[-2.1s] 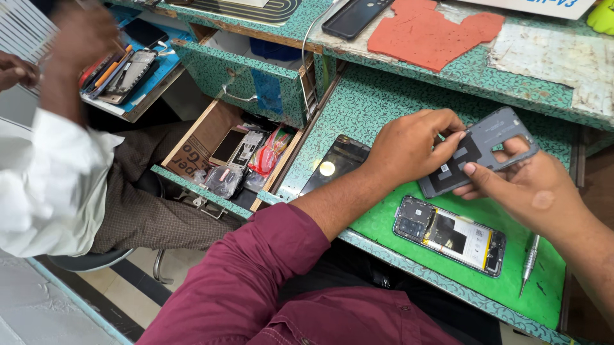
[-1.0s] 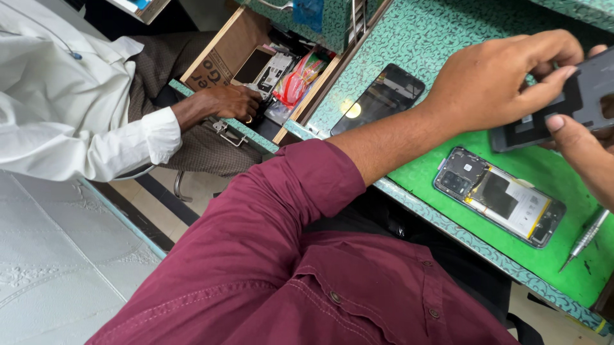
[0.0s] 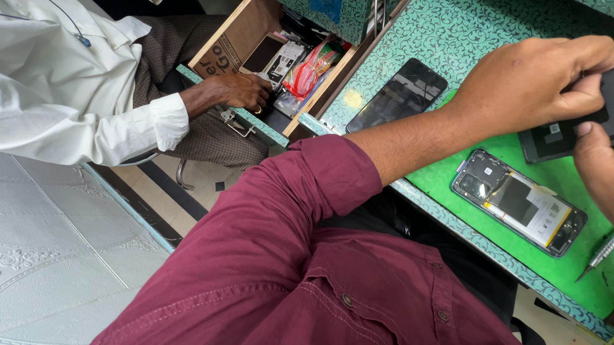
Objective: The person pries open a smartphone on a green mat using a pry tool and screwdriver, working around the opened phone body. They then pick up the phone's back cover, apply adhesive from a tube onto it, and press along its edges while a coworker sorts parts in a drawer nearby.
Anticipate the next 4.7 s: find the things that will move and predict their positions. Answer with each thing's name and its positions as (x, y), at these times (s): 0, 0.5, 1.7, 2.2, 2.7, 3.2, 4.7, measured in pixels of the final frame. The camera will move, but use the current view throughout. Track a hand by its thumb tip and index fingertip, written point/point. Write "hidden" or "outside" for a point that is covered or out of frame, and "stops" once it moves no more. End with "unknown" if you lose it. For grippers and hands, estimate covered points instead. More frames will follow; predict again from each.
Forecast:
gray phone back cover: (590, 115) (605, 110) (610, 110) outside outside outside outside
left hand: (595, 84)/(597, 69) (595, 84)/(598, 68) outside/(603, 74) (609, 90)/(598, 74) (612, 93)/(602, 80) outside/(611, 70) (580, 100)/(579, 94)
right hand: (580, 125)/(567, 111) (577, 140)/(578, 137) (593, 132)/outside outside outside outside outside

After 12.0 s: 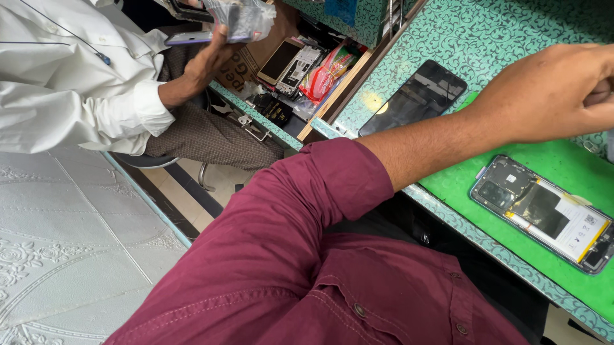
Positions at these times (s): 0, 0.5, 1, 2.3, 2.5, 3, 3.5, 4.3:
gray phone back cover: hidden outside outside outside outside outside outside (583, 58)
left hand: outside/(597, 87) (604, 110)/outside (610, 121)/(609, 104) outside/(613, 92) (594, 83)/(588, 72) (610, 84)/(613, 91) outside (596, 41)/outside

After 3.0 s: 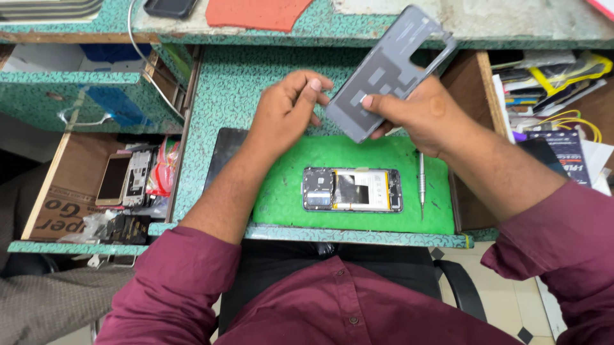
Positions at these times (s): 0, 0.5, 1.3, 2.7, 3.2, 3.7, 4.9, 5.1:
gray phone back cover: (391, 74) (376, 80) (290, 81) (297, 75) (319, 85) (325, 91) stops
white and green adhesive tube: hidden hidden (376, 106) (409, 52) (433, 36) (397, 40) (388, 48) (389, 47)
left hand: (319, 87)/(326, 89) (329, 91)/(344, 73) (282, 71)/(300, 40) (253, 45)/(310, 33) (285, 55)/(340, 60) (300, 65)/(347, 72) (303, 70)/(346, 72) (303, 69)/(347, 74)
right hand: (368, 102)/(364, 89) (362, 102)/(357, 94) (396, 92)/(403, 74) (430, 38)/(412, 27) (470, 23)/(429, 39) (406, 34)/(384, 41) (393, 40)/(385, 55) (390, 38)/(384, 54)

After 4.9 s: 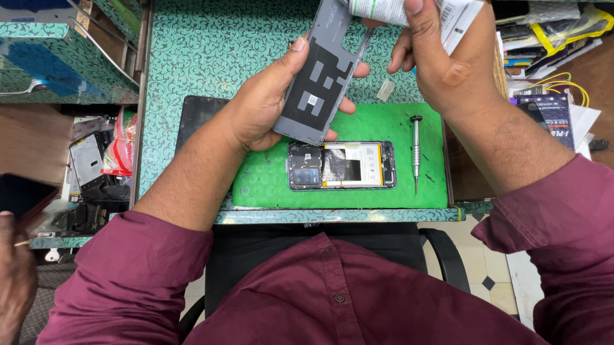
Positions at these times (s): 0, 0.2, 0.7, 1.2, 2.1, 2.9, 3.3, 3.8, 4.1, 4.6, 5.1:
gray phone back cover: (323, 69) (324, 69) (324, 70) (319, 68) (316, 67) (311, 67) (313, 66) (313, 64) stops
white and green adhesive tube: (408, 11) (410, 11) (403, 11) (392, 22) (376, 42) (367, 55) (360, 63) (353, 69) (357, 62) (344, 86) (340, 94)
left hand: (297, 37)/(346, 40) (298, 36)/(348, 42) (296, 32)/(349, 41) (282, 18)/(347, 32) (271, 8)/(342, 27) (264, 8)/(338, 27) (263, 7)/(336, 28) (259, 5)/(333, 26) (258, 5)/(333, 25) (252, 4)/(322, 18) (253, 5)/(325, 17)
right hand: (416, 2)/(398, 20) outside/(398, 18) (409, 4)/(403, 3) (395, 16)/outside (376, 36)/(358, 20) (366, 50)/(349, 37) (357, 58)/(342, 53) (350, 61)/(333, 51) (354, 55)/(337, 48) (341, 82)/(322, 73) (337, 93)/(318, 84)

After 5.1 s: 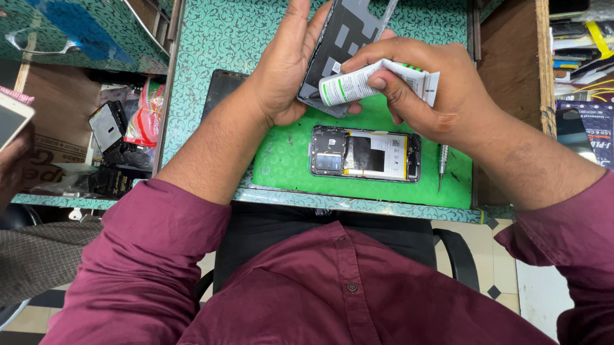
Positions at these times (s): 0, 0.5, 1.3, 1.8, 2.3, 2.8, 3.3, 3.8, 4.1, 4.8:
gray phone back cover: (345, 46) (332, 38) (314, 28) (309, 24) (313, 28) (318, 26) (324, 32) stops
white and green adhesive tube: (374, 81) (378, 81) (380, 77) (384, 74) (390, 67) (404, 51) (416, 38) (409, 50) (414, 41) (412, 41)
left hand: outside/(364, 0) outside outside outside outside outside outside outside stops
right hand: (370, 81)/(352, 69) (374, 80)/(356, 69) (376, 76)/(360, 66) (382, 72)/(367, 60) (389, 60)/(376, 47) (401, 43)/(386, 32) (414, 29)/(402, 18) (405, 41)/(390, 28) (414, 35)/(400, 24) (410, 30)/(396, 18)

